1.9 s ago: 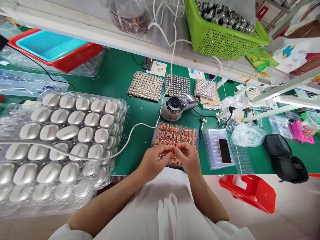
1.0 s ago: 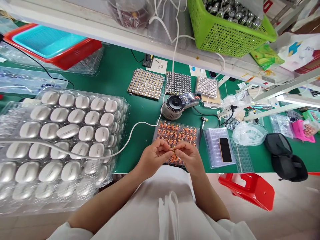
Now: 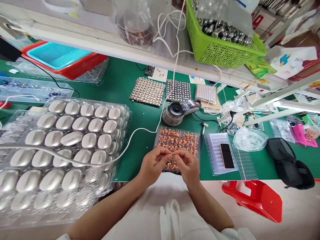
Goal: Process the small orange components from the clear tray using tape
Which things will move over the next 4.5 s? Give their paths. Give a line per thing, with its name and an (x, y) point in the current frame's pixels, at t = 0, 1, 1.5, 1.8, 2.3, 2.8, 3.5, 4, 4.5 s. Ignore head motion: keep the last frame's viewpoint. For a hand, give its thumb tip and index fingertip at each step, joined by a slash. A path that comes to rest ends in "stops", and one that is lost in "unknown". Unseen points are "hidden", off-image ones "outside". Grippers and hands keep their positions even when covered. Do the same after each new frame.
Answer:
small orange flex component: (173, 154) (176, 154) (185, 135) (186, 135) hidden hidden hidden hidden hidden
small orange flex component: hidden hidden hidden hidden (186, 131) (183, 141) (160, 146) (160, 144) (158, 137)
left hand: (171, 155)/(170, 156) (176, 154)/(177, 156) (183, 133)/(182, 136) (185, 131)/(183, 128) (187, 129)/(186, 131) (184, 141)/(183, 139) (160, 147)/(159, 148) (159, 145)/(160, 146) (157, 137)/(158, 138)
right hand: (175, 156)/(173, 155) (176, 155)/(176, 153) (189, 135)/(187, 135) (188, 135)/(187, 136) (195, 134)/(193, 134) (187, 148)/(184, 145) (185, 120)/(184, 119) unknown

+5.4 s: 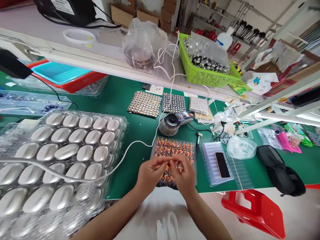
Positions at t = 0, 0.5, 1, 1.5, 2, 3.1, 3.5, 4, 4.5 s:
small orange flex component: (170, 161) (176, 161) (182, 162) (172, 161) (172, 161) (171, 160) (172, 159) (175, 162) (177, 165)

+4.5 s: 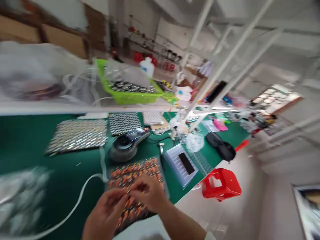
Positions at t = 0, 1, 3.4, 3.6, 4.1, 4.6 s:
small orange flex component: (129, 191) (117, 193) hidden hidden hidden hidden
small orange flex component: hidden hidden hidden hidden (149, 158) (137, 175)
left hand: (128, 196)/(123, 193) (113, 199)/(115, 197) (150, 152)/(147, 151) (142, 160)/(141, 161) (147, 157)/(149, 155) (134, 178)/(136, 172)
right hand: (130, 194)/(130, 191) (120, 192)/(119, 194) (154, 155)/(152, 155) (153, 157)/(152, 161) (157, 160)/(154, 163) (143, 173)/(142, 179)

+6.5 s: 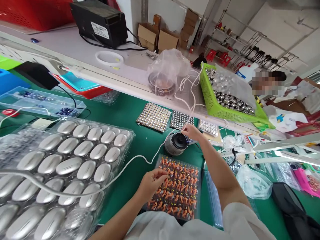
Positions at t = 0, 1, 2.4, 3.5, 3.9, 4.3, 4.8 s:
small orange flex component: (168, 175) (183, 214) (181, 209) (177, 209) (178, 209) (177, 208) (178, 211)
left hand: (167, 175)/(168, 176) (178, 211)/(181, 209) (179, 214)/(178, 207) (177, 214)/(178, 204) (176, 214)/(178, 207) (174, 212)/(175, 205) (174, 209)/(175, 203)

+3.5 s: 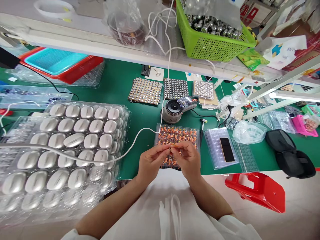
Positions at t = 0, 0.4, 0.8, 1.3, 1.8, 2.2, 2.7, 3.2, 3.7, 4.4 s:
left hand: (169, 152)/(170, 147) (169, 152)/(170, 148) (168, 151)/(169, 147) (166, 149)/(167, 146) (168, 153)/(172, 149) (169, 152)/(172, 149) (169, 152)/(174, 148) (170, 152)/(174, 149) (170, 154)/(175, 147) (169, 153)/(165, 150)
right hand: (173, 150)/(176, 147) (173, 151)/(176, 149) (173, 152)/(174, 149) (179, 150)/(180, 149) (173, 152)/(174, 154) (175, 152)/(176, 154) (174, 150)/(175, 153) (174, 149)/(174, 152) (172, 148)/(173, 150) (174, 151)/(171, 147)

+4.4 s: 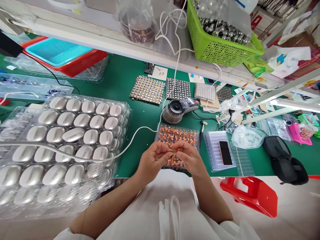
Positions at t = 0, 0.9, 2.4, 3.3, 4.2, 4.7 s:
small orange flex component: (174, 152) (180, 151) (191, 133) hidden hidden hidden
small orange flex component: hidden hidden hidden (186, 130) (174, 148) (159, 142)
left hand: (172, 154)/(167, 151) (176, 154)/(180, 152) (189, 131)/(189, 135) (186, 130)/(186, 131) (174, 149)/(174, 149) (159, 142)/(158, 143)
right hand: (177, 152)/(174, 148) (183, 151)/(183, 152) (195, 132)/(194, 133) (204, 133)/(200, 134) (176, 149)/(175, 152) (181, 118)/(180, 120)

